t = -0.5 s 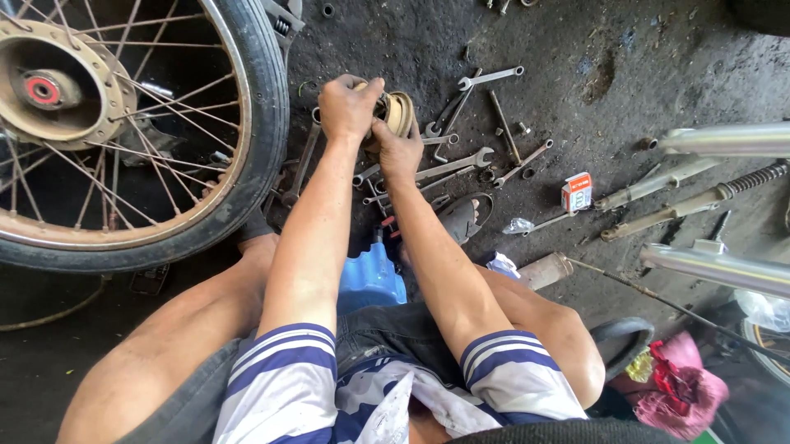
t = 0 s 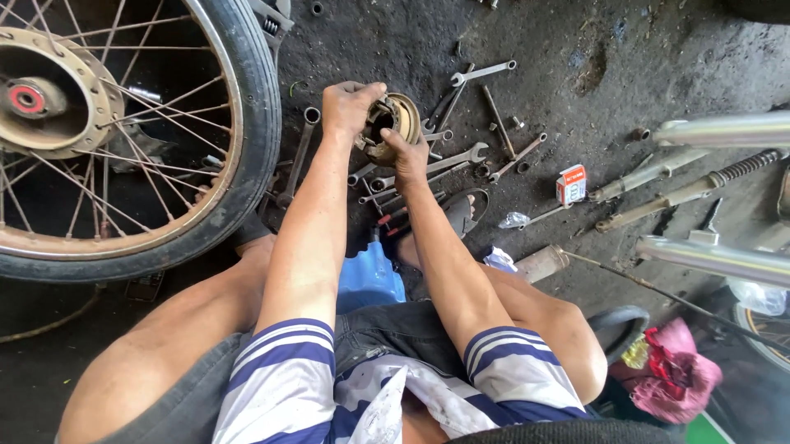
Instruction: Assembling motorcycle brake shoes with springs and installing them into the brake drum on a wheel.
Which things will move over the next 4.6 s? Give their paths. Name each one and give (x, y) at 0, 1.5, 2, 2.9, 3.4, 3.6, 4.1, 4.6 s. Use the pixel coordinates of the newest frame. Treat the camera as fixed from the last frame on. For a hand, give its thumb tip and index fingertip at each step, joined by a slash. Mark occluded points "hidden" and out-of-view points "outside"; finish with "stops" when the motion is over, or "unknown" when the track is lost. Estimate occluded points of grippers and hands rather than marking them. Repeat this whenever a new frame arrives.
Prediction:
round brake plate with brake shoes: (389, 127) (392, 115) (395, 110) (440, 275) (640, 348) (620, 332) (586, 318) (563, 373)
large steel combination wrench: (299, 157) (299, 157) (299, 157) (300, 168) (300, 173) (296, 155) (337, 227) (285, 417)
left hand: (384, 85)/(375, 100) (378, 71)/(359, 94) (379, 74)/(367, 113) (397, 303)/(380, 276) (308, 191)/(299, 185) (310, 195)/(294, 182) (328, 285)/(331, 273) outside/(327, 438)
right hand: (382, 130)/(396, 116) (401, 122)/(401, 106) (417, 107)/(401, 104) (433, 308)/(505, 232) (577, 364)/(586, 302) (585, 332)/(588, 279) (654, 346)/(648, 268) (639, 396)/(617, 316)

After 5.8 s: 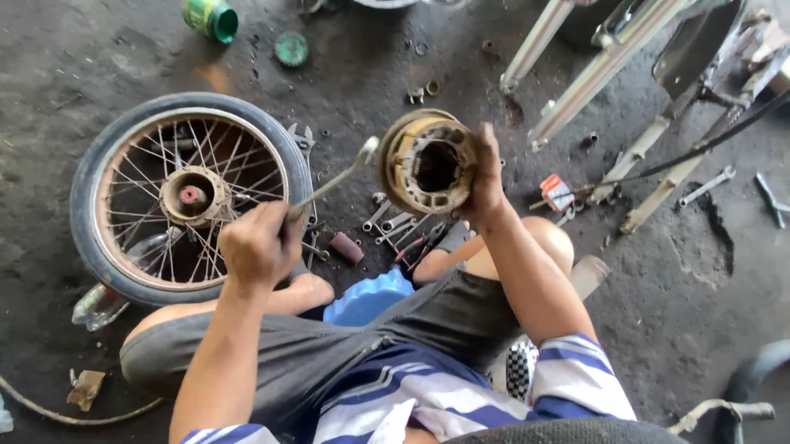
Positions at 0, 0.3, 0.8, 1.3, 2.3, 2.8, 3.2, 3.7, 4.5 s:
round brake plate with brake shoes: (430, 163) (438, 147) (416, 145) (408, 112) (185, 190) (199, 193) (208, 188) stops
large steel combination wrench: (318, 194) (309, 203) (322, 186) (315, 222) (305, 272) stops
left hand: (303, 213)/(297, 221) (309, 226)/(318, 232) (318, 206)/(338, 226) (371, 247)/(365, 251) (223, 336)/(224, 336) (191, 302)/(184, 317) (186, 294)/(182, 312) (171, 295)/(177, 309) (162, 270)/(140, 287)
right hand: (483, 124)/(434, 124) (501, 112)/(442, 106) (467, 122)/(431, 118) (462, 103)/(441, 98) (199, 209)/(181, 187) (208, 211)/(195, 175) (236, 211)/(183, 179) (223, 224)/(190, 176) (251, 225)/(217, 168)

